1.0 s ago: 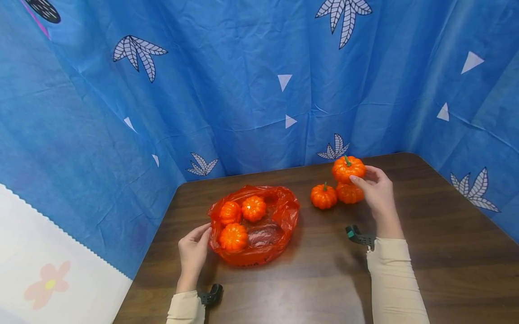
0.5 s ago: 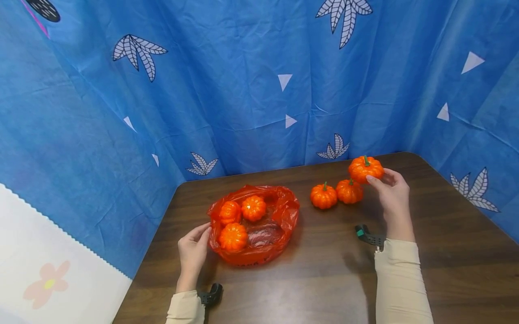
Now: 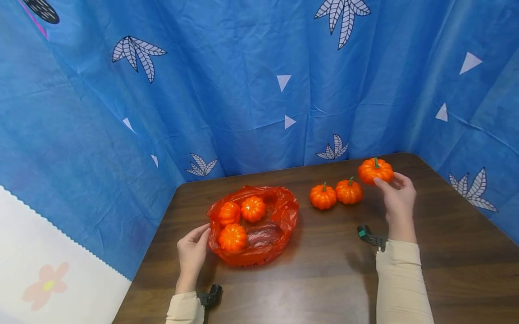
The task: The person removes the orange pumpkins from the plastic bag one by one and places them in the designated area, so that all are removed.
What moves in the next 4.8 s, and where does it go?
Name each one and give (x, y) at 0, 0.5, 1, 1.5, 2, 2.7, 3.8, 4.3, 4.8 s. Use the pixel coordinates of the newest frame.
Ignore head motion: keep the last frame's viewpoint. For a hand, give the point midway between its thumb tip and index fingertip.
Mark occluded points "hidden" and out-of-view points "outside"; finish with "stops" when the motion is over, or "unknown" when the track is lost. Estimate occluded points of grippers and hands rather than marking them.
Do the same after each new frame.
small orange pumpkin: (375, 172) (381, 179) (379, 186) (379, 187) (378, 187) stops
right hand: (388, 174) (395, 181) (393, 188) (390, 189) (389, 189) (388, 190) (389, 186) (376, 172) (334, 171)

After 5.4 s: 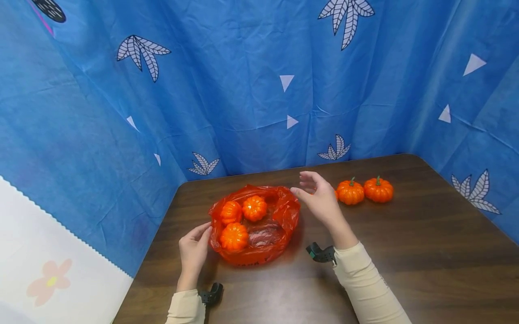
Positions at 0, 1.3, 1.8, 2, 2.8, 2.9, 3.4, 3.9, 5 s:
right hand: (297, 182) (244, 225) (241, 231) (241, 231) (240, 233) stops

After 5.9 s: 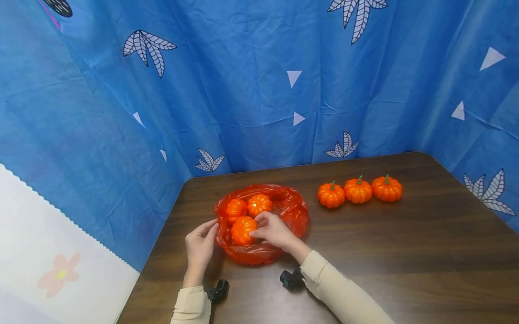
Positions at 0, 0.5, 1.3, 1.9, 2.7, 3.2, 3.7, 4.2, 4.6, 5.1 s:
small orange pumpkin: (244, 231) (251, 231) (253, 232) (251, 232) (259, 229) (263, 223) (265, 217) (271, 211) (276, 205) (281, 203)
right hand: (250, 230) (255, 227) (257, 231) (256, 233) (260, 224) (262, 217) (264, 211) (269, 205) (275, 199) (280, 197)

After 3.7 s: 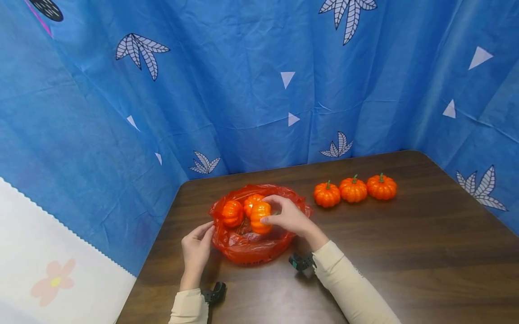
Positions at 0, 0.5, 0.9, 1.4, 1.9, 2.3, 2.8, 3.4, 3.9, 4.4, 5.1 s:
small orange pumpkin: (261, 218) (267, 211) (272, 206) (277, 204) (287, 202) (298, 199) (306, 201) (317, 202) (324, 205) (328, 209) (330, 213)
right hand: (260, 212) (265, 205) (271, 200) (275, 197) (286, 196) (298, 193) (304, 195) (315, 197) (321, 200) (323, 204) (323, 209)

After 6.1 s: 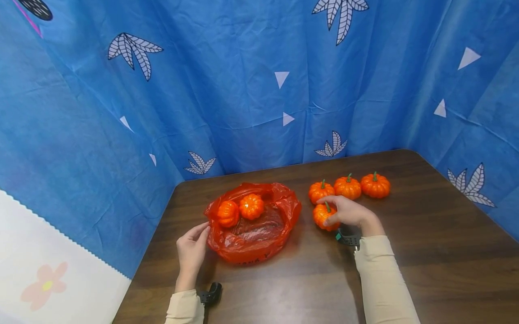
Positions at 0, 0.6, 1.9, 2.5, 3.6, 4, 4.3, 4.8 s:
right hand: (321, 214) (321, 214) (326, 199) (306, 195) (263, 205) (256, 197) stops

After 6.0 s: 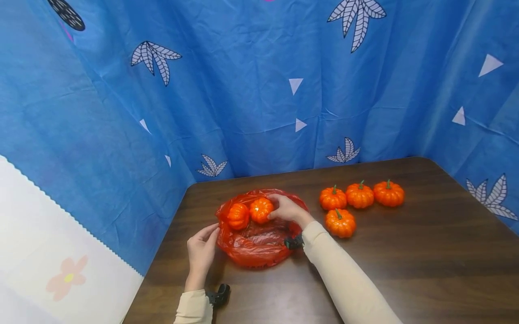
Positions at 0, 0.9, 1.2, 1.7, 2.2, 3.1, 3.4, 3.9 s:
small orange pumpkin: (262, 211) (262, 211) (262, 213) (262, 212) (259, 206) (265, 202) (268, 202) (274, 199)
right hand: (266, 207) (266, 210) (265, 211) (266, 210) (264, 205) (272, 201) (275, 200) (281, 196)

